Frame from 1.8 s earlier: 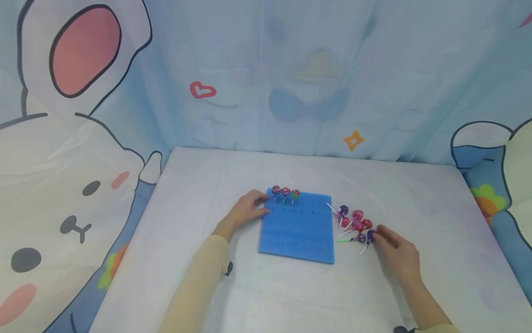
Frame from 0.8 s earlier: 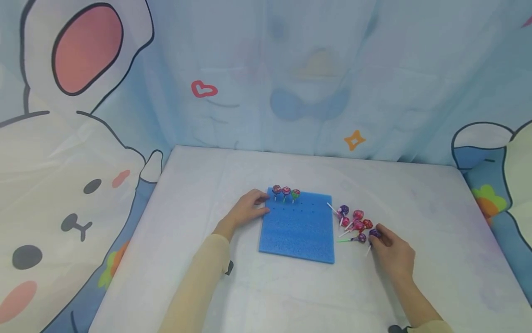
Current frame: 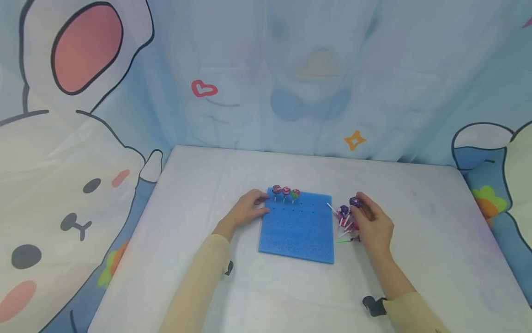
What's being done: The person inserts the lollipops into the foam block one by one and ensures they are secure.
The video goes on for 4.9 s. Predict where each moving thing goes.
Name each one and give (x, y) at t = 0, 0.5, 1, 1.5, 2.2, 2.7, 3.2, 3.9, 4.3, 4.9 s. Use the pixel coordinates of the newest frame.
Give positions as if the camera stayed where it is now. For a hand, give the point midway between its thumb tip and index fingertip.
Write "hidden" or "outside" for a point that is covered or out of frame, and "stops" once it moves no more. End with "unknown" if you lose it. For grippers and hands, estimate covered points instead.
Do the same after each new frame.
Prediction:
purple lollipop with white stick: (353, 203) (330, 189) (319, 188) (318, 188) (312, 188) (307, 188) (305, 191) stops
right hand: (367, 198) (344, 184) (334, 183) (333, 184) (326, 184) (321, 185) (319, 189) (318, 193) (317, 193) (326, 191)

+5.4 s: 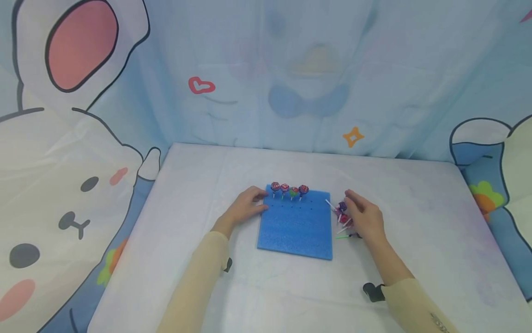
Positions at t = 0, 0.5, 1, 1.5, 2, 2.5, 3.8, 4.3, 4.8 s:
red lollipop with yellow stick: (365, 221) (365, 221) (365, 221) (364, 221) (364, 220) (364, 221) (351, 190) (327, 185) (317, 186)
right hand: (360, 193) (384, 207) (383, 213) (379, 215) (378, 216) (377, 215) (364, 186) (341, 180) (331, 181)

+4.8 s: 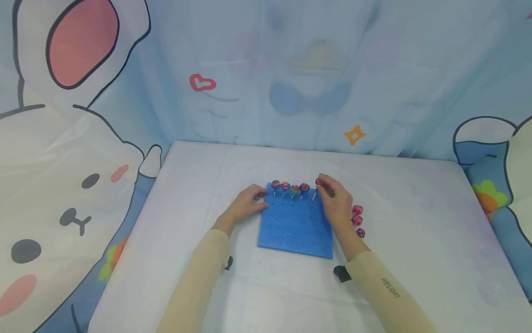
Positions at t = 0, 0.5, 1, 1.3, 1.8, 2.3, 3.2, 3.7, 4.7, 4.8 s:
right hand: (332, 180) (329, 182) (328, 186) (327, 187) (327, 188) (334, 186) (384, 213) (380, 207) (370, 203) (369, 203)

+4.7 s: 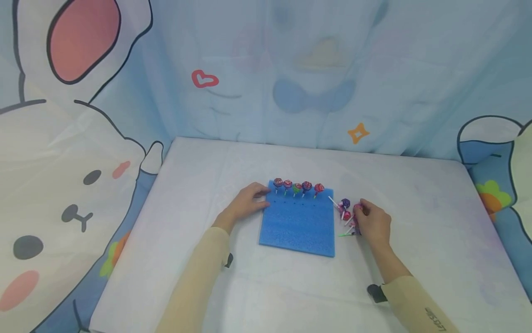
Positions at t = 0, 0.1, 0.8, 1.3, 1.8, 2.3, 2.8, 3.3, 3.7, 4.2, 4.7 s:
pink lollipop with white stick: (358, 208) (358, 208) (357, 193) (331, 186) (307, 189) (288, 190) (280, 191) stops
right hand: (372, 202) (371, 202) (371, 186) (345, 182) (320, 185) (300, 188) (291, 188) stops

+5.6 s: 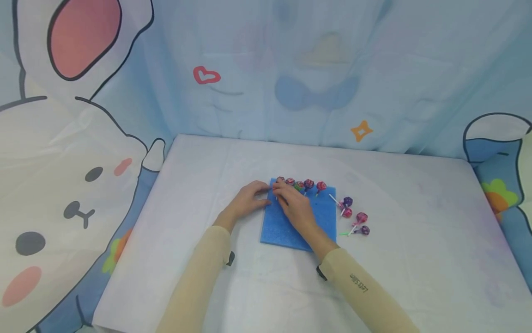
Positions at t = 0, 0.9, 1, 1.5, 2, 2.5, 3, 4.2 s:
right hand: (289, 194) (298, 189) (304, 188) (341, 188) (380, 202) (386, 220) (379, 223) (374, 219)

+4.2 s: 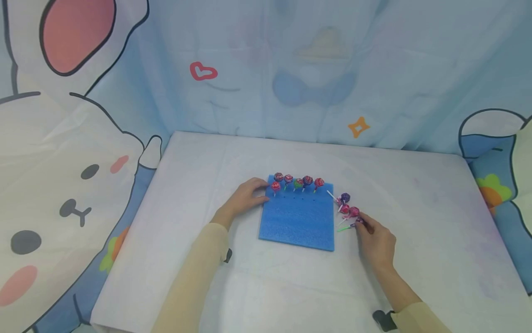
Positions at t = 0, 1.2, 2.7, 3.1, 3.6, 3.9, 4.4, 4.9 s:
purple lollipop with green stick: (358, 221) (335, 193) (290, 184) (289, 185) stops
right hand: (372, 215) (349, 188) (302, 181) (301, 183) (299, 185) stops

